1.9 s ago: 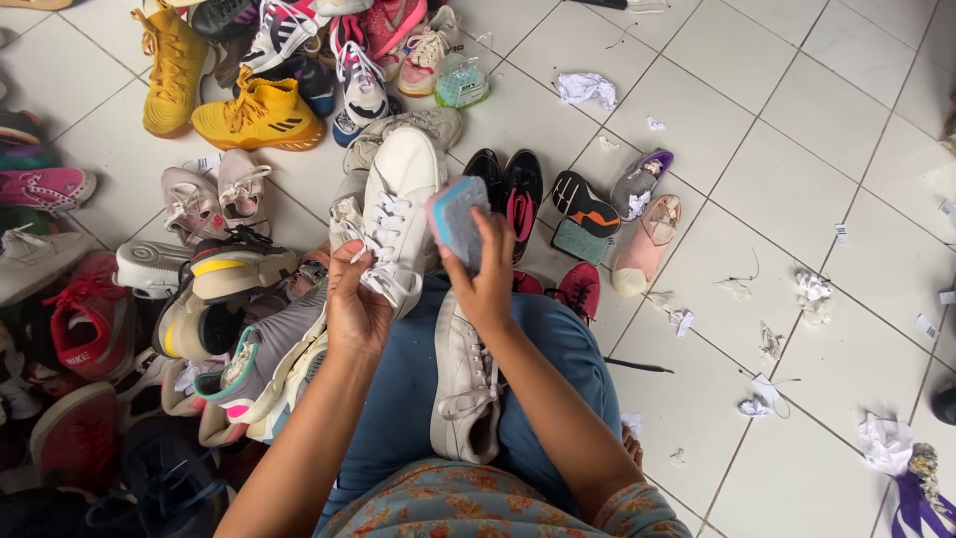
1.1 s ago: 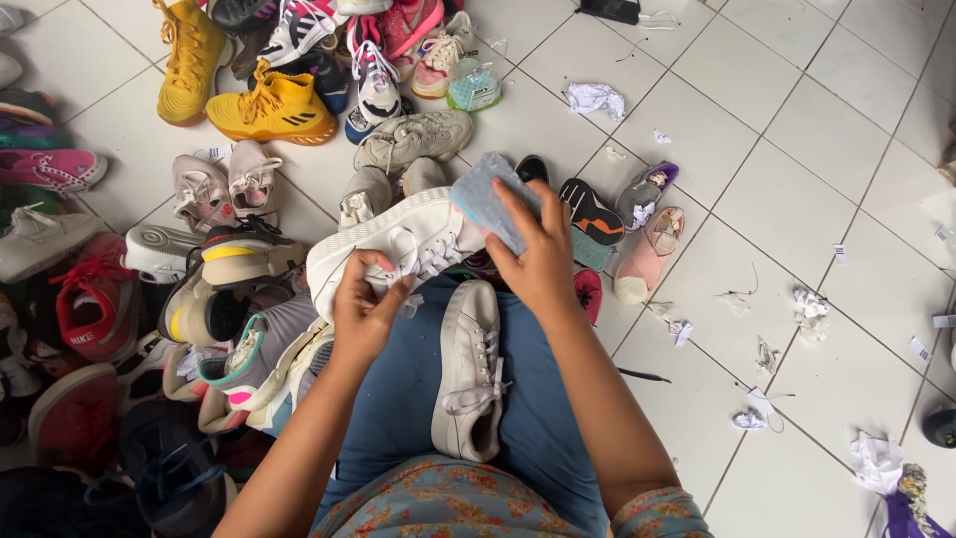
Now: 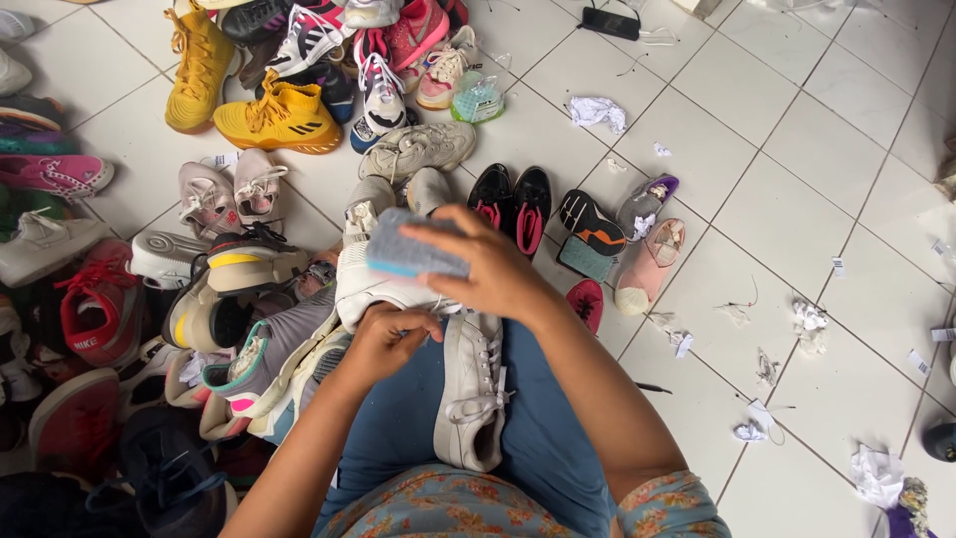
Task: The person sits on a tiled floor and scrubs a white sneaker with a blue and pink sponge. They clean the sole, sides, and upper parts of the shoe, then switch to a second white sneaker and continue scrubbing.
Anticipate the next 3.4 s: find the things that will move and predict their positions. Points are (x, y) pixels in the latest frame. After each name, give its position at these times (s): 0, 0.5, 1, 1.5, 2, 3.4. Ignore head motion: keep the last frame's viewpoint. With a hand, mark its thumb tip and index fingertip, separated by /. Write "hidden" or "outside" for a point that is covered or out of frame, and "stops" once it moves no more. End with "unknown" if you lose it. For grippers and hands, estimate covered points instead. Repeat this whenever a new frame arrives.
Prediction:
white lace-up sneaker: (394, 281) (411, 268) (416, 258) (427, 257) (419, 263) (406, 260)
blue and pink sponge: (414, 247) (467, 219) (496, 227) (517, 227) (491, 233) (459, 254)
left hand: (432, 325)/(442, 336) (427, 299)/(438, 310) (425, 286)/(439, 290) (438, 290)/(450, 287) (438, 295)/(448, 290) (430, 300)/(433, 283)
right hand: (431, 280)/(407, 233) (473, 251)/(469, 201) (492, 253)/(503, 214) (513, 244)/(528, 212) (486, 260)/(498, 220) (459, 290)/(459, 238)

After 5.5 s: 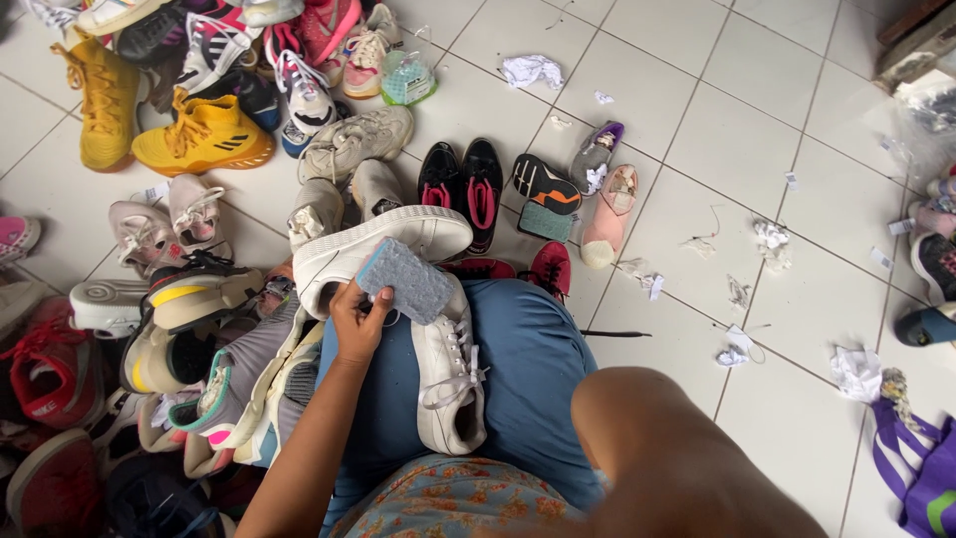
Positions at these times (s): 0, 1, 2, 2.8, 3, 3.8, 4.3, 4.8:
white lace-up sneaker: (373, 250) (340, 261) (348, 230) (358, 226) (357, 220) (349, 221) (339, 219) (331, 230)
blue and pink sponge: (403, 279) (399, 219) (418, 207) (405, 241) (428, 214) (386, 250) (374, 261) (384, 250)
left hand: (385, 290)/(379, 283) (380, 289)/(366, 299) (329, 274)/(307, 276) (316, 270)/(295, 269) (315, 265)/(297, 264) (343, 263)/(318, 259) (351, 266)/(306, 255) (340, 263)/(296, 255)

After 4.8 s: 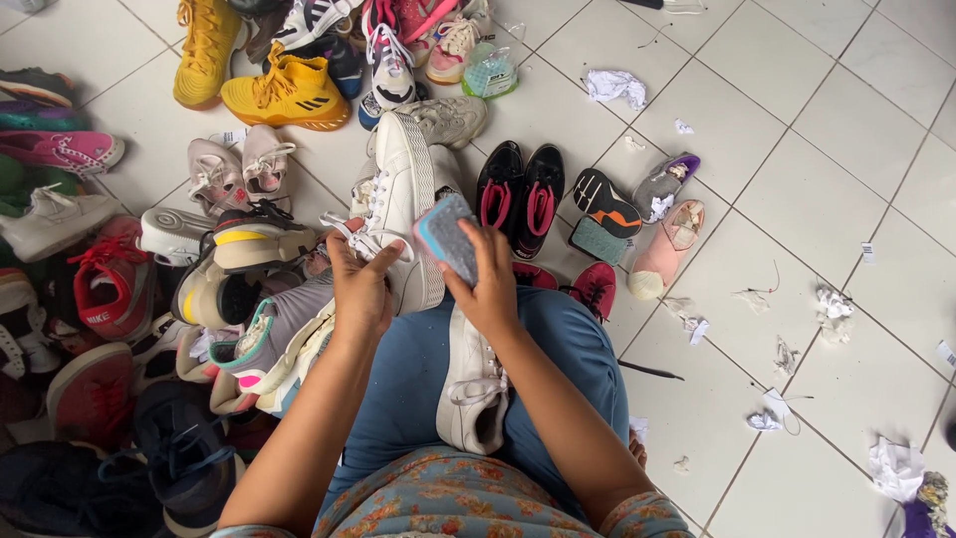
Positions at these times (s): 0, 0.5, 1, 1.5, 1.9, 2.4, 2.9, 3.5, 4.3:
white lace-up sneaker: (400, 206) (399, 207) (404, 223) (405, 224) (399, 213) (390, 227) (379, 215) (364, 207) (343, 199)
blue and pink sponge: (447, 236) (437, 255) (437, 252) (448, 244) (432, 255) (451, 244) (441, 240) (450, 219) (412, 264)
left hand: (402, 240)/(362, 224) (387, 242)/(360, 225) (385, 244)/(367, 225) (409, 255)/(381, 216) (391, 272)/(360, 214) (415, 283)/(369, 213) (360, 232)/(322, 205) (311, 212)/(275, 194) (279, 210)/(257, 196)
right hand: (441, 268)/(460, 225) (437, 284)/(451, 238) (436, 284)/(448, 239) (446, 269)/(459, 227) (430, 283)/(443, 238) (445, 272)/(465, 230) (432, 275)/(459, 232) (431, 258)/(463, 220) (418, 293)/(437, 251)

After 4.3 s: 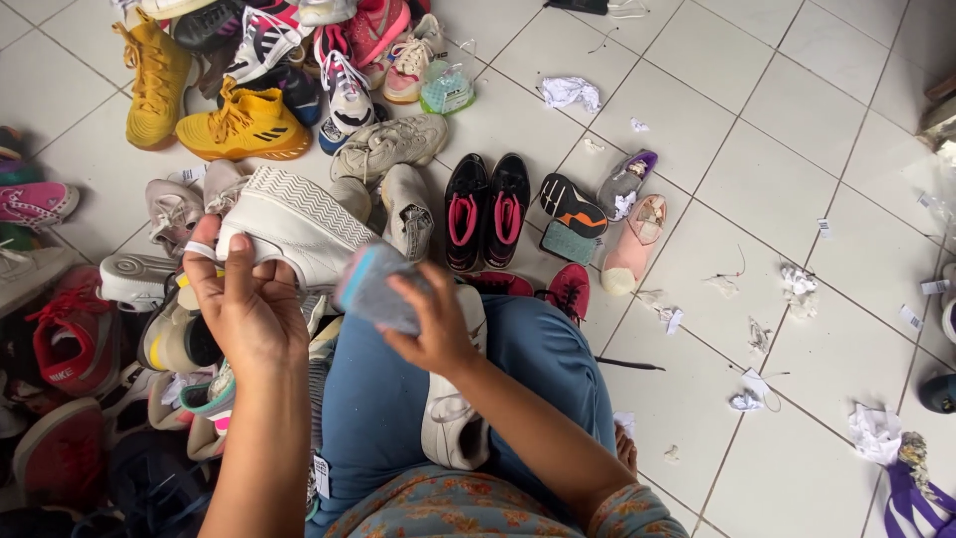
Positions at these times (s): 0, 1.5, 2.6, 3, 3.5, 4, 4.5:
blue and pink sponge: (379, 287) (358, 258) (394, 262) (399, 255) (407, 258) (377, 290) (398, 262)
left hand: (236, 247)/(214, 234) (281, 250)/(255, 238) (262, 245)/(235, 234) (250, 244)/(223, 237) (233, 253)/(211, 251) (226, 252)/(205, 251) (248, 250)/(221, 248)
right hand: (388, 315)/(403, 272) (364, 295)/(379, 242) (394, 293)/(409, 252) (397, 295)/(412, 254) (403, 293)/(417, 250) (385, 317)/(392, 275) (395, 296)/(407, 254)

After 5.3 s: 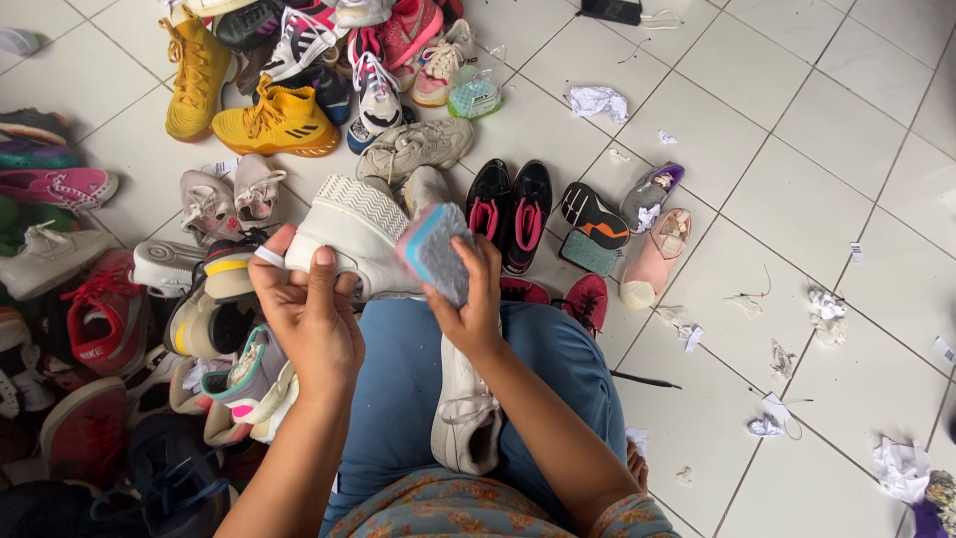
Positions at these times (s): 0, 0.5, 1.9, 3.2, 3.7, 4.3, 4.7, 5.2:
white lace-up sneaker: (353, 235) (349, 225) (317, 235) (327, 233) (339, 233) (352, 224) (346, 228) (335, 237)
blue and pink sponge: (436, 251) (401, 284) (427, 259) (394, 288) (425, 248) (381, 281) (395, 258) (429, 250)
left hand: (317, 253)/(289, 240) (321, 251)/(290, 238) (255, 250)/(234, 246) (271, 247)/(246, 242) (296, 250)/(266, 242) (325, 257)/(294, 246) (326, 259)/(295, 246) (286, 251)/(255, 243)
right hand: (424, 291)/(450, 247) (403, 313)/(427, 268) (420, 290)/(441, 250) (396, 313)/(410, 271) (410, 287)/(434, 245) (386, 318)/(404, 268) (396, 291)/(420, 243) (416, 283)/(441, 244)

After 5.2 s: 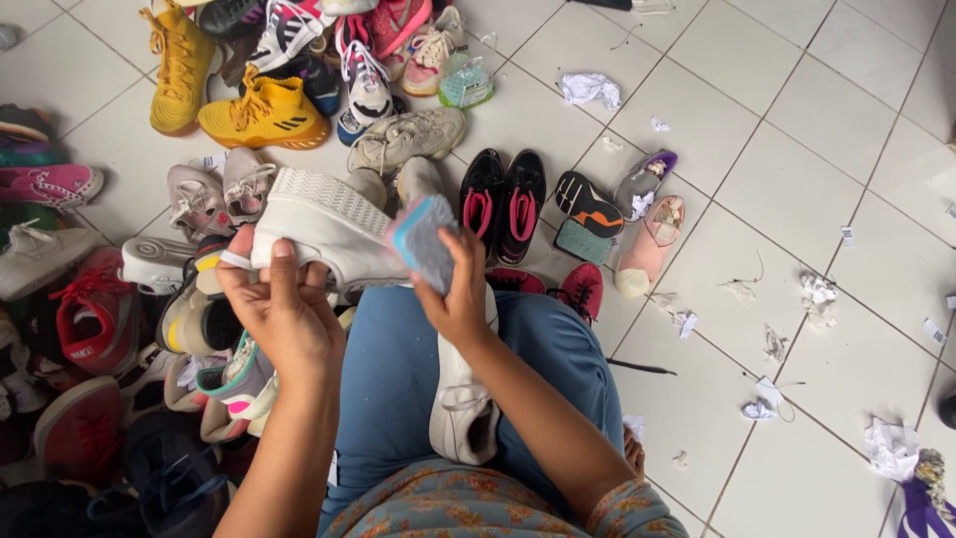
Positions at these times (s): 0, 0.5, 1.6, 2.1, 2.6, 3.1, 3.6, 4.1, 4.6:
white lace-up sneaker: (329, 229) (309, 226) (379, 303) (375, 313) (381, 304) (375, 311) (367, 317) (358, 307) (374, 276)
blue and pink sponge: (424, 241) (388, 276) (418, 249) (390, 264) (429, 240) (422, 249) (380, 275) (401, 266) (412, 260)
left hand: (279, 244)/(247, 236) (248, 247)/(224, 244) (388, 374)/(394, 372) (393, 392)/(393, 395) (395, 392)/(401, 383) (401, 409)/(410, 358) (391, 382)/(396, 351) (369, 359)/(356, 336) (400, 342)/(384, 326)
right hand: (412, 274)/(436, 234) (394, 303)/(407, 261) (417, 281)/(418, 237) (401, 291)/(395, 248) (424, 268)/(430, 227) (420, 279)/(427, 235) (394, 301)/(398, 256) (401, 294)/(409, 251) (414, 286)/(422, 242)

